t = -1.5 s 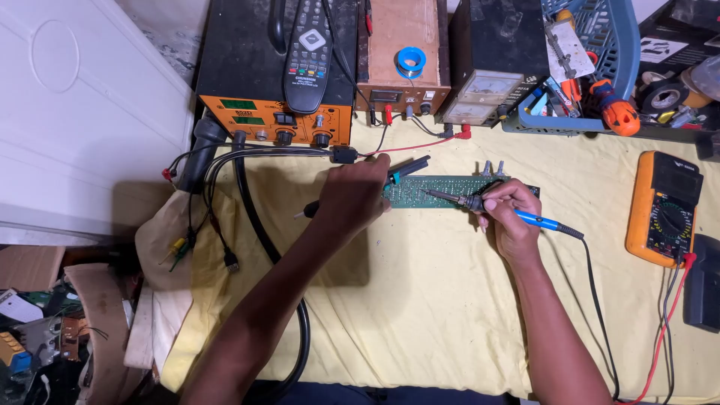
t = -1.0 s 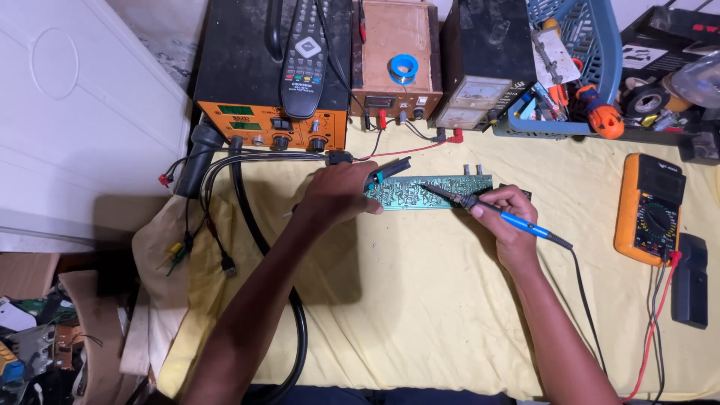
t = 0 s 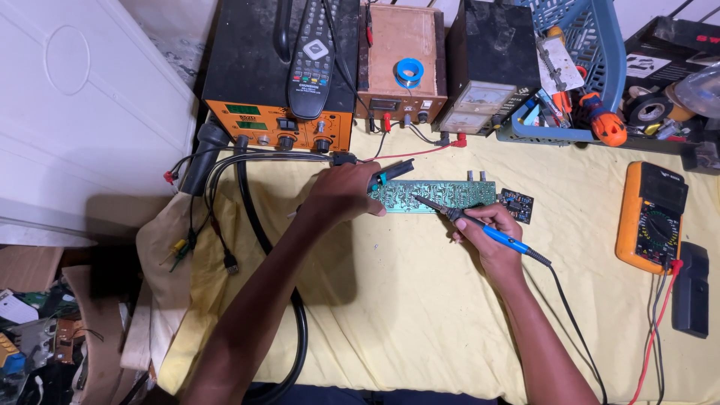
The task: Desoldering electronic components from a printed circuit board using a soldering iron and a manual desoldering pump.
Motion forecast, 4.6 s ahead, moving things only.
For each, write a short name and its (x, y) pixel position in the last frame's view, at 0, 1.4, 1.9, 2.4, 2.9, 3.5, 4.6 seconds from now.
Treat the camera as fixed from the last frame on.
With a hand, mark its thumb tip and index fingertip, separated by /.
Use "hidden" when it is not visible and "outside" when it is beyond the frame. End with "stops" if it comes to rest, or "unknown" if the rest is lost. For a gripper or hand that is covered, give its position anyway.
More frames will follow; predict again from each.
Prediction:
blue-handled soldering iron: (480, 228) (479, 228) (478, 228) (479, 229) (478, 229) (512, 218) (490, 229)
black and teal desoldering pump: (356, 187) (381, 143) (381, 149) (382, 149) (391, 169) (328, 110) (364, 181)
left hand: (380, 214)/(380, 179) (387, 148)/(395, 129) (387, 153)/(394, 135) (388, 156)/(394, 138) (402, 175)/(410, 164) (344, 118)/(346, 88) (392, 197)/(389, 172)
right hand: (458, 220)/(467, 212) (456, 222)/(464, 213) (457, 222)/(465, 213) (456, 223)/(464, 213) (456, 223)/(464, 214) (504, 209)/(509, 205) (471, 221)/(478, 215)

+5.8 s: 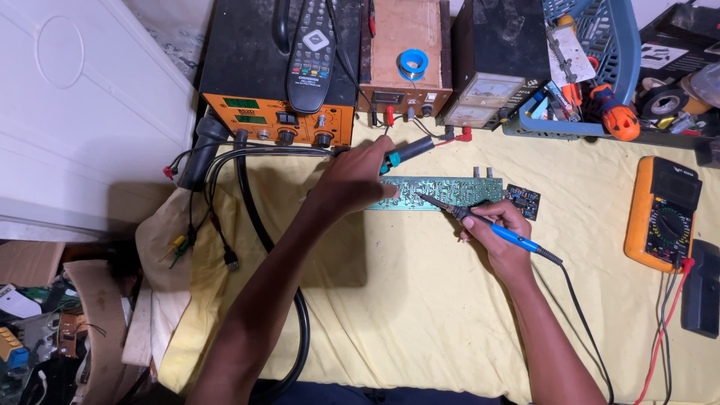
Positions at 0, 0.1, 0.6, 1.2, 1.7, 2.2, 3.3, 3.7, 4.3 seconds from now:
blue-handled soldering iron: (487, 225) (487, 225) (487, 227) (485, 225) (485, 226) (486, 226) (518, 215) (518, 215) (502, 221)
black and teal desoldering pump: (362, 170) (369, 164) (393, 134) (387, 132) (391, 139) (391, 141) (160, 81) (282, 144) (356, 181)
left hand: (390, 193)/(393, 157) (391, 182)/(396, 144) (408, 143)/(406, 109) (395, 136)/(402, 112) (399, 143)/(403, 122) (400, 145)/(404, 124) (119, 92)/(196, 68) unknown
right hand: (467, 220)/(474, 211) (467, 221)/(475, 212) (466, 221)/(475, 212) (466, 222)/(474, 213) (465, 221)/(473, 213) (465, 221)/(473, 214) (508, 204)/(515, 204) (506, 204)/(514, 205) (492, 218)/(501, 212)

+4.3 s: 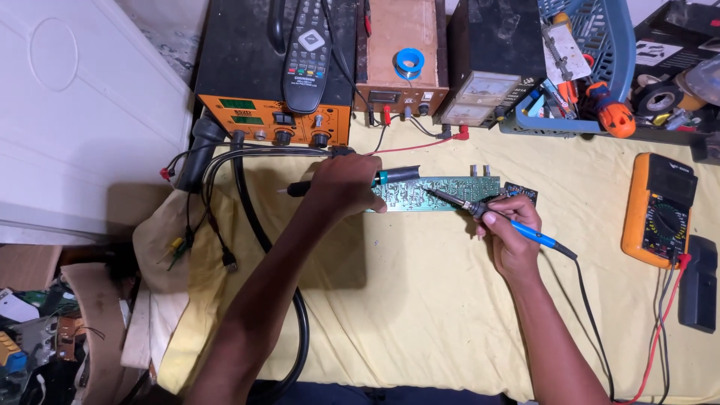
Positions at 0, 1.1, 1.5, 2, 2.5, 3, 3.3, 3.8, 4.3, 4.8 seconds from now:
right hand: (488, 216)/(497, 211) (473, 221)/(481, 213) (472, 221)/(480, 213) (469, 219)/(477, 212) stops

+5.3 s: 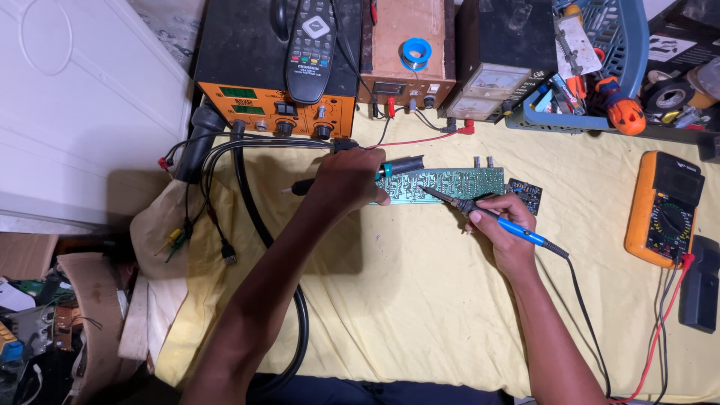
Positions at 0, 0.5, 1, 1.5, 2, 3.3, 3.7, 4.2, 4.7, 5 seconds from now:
blue-handled soldering iron: (492, 218) (491, 220) (490, 220) (490, 220) (490, 220) (489, 220) (489, 220) (504, 216) stops
black and teal desoldering pump: (357, 175) (357, 176) (357, 176) (369, 164) (400, 121) (392, 137) (400, 163) (292, 100) (31, 117) (352, 160)
left hand: (379, 198)/(380, 167) (378, 199)/(380, 168) (379, 198)/(380, 168) (396, 182)/(394, 149) (413, 128)/(416, 100) (403, 143)/(407, 118) (419, 171)/(422, 156) (272, 123)/(324, 96) outside/(29, 87) (388, 185)/(381, 152)
right hand: (474, 215)/(481, 208) (471, 215)/(477, 206) (470, 215)/(476, 206) (469, 215)/(476, 207) (469, 215)/(476, 207) (468, 216)/(476, 207) (468, 217)/(475, 207) (490, 210)/(497, 206) (491, 209)/(499, 206) (500, 211)/(505, 205)

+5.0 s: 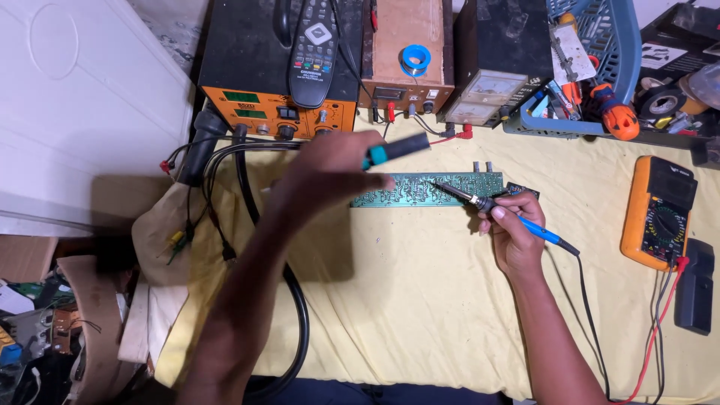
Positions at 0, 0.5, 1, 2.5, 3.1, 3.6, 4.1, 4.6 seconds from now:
blue-handled soldering iron: (504, 215) (505, 223) (502, 224) (487, 221) stops
black and teal desoldering pump: (351, 163) (367, 181) (367, 180) (361, 178) (361, 178) (364, 177) (364, 176) (402, 127)
left hand: (387, 187)/(380, 155) (385, 202)/(386, 174) (385, 198)/(387, 172) (386, 199)/(385, 168) (387, 199)/(385, 168) (387, 200)/(387, 170) (387, 199)/(389, 167) (417, 133)/(419, 107)
right hand: (497, 213)/(501, 207) (497, 219)/(499, 213) (490, 221)/(492, 214) (466, 216)/(471, 204) stops

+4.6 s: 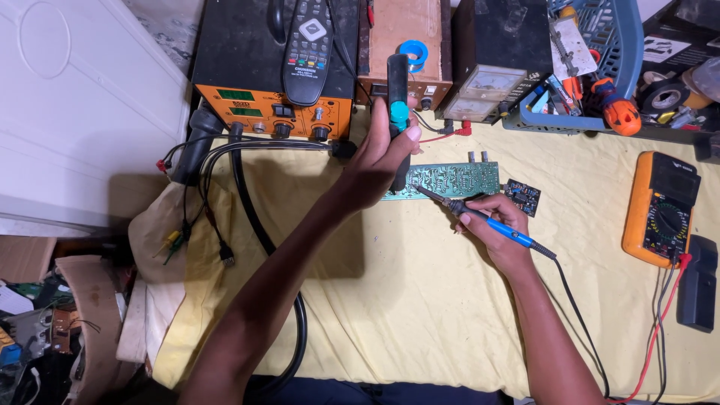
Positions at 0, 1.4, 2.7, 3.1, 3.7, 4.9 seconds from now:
blue-handled soldering iron: (484, 219) (485, 219) (496, 213) (498, 211) (510, 211) (496, 221)
black and teal desoldering pump: (399, 124) (391, 131) (240, 95) (312, 146) (355, 177) (366, 179)
left hand: (415, 129)/(417, 103) (402, 139)/(405, 109) (205, 113)/(281, 99) unknown
right hand: (463, 217)/(469, 205) (462, 217)/(469, 205) (482, 210)/(489, 204) (486, 209)/(492, 204) (507, 208)/(508, 200) (480, 220)/(484, 212)

